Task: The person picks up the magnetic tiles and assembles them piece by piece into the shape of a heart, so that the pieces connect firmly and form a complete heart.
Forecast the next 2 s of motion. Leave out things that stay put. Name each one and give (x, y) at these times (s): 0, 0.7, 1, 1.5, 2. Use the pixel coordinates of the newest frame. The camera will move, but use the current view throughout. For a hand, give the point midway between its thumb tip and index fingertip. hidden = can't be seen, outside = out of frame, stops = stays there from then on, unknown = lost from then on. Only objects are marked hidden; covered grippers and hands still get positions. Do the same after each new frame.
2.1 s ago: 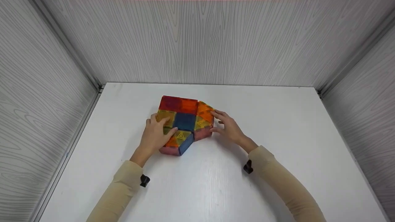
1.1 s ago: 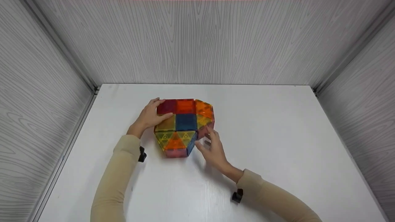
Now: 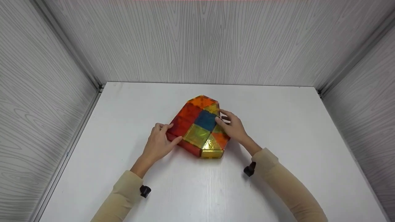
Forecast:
large multicolored magnetic tile block: (200, 133) (201, 133) (207, 131) (210, 130) (211, 130)
left hand: (175, 128) (177, 126) (183, 133) (188, 133) (186, 115)
right hand: (215, 112) (217, 140) (229, 133) (233, 130) (222, 137)

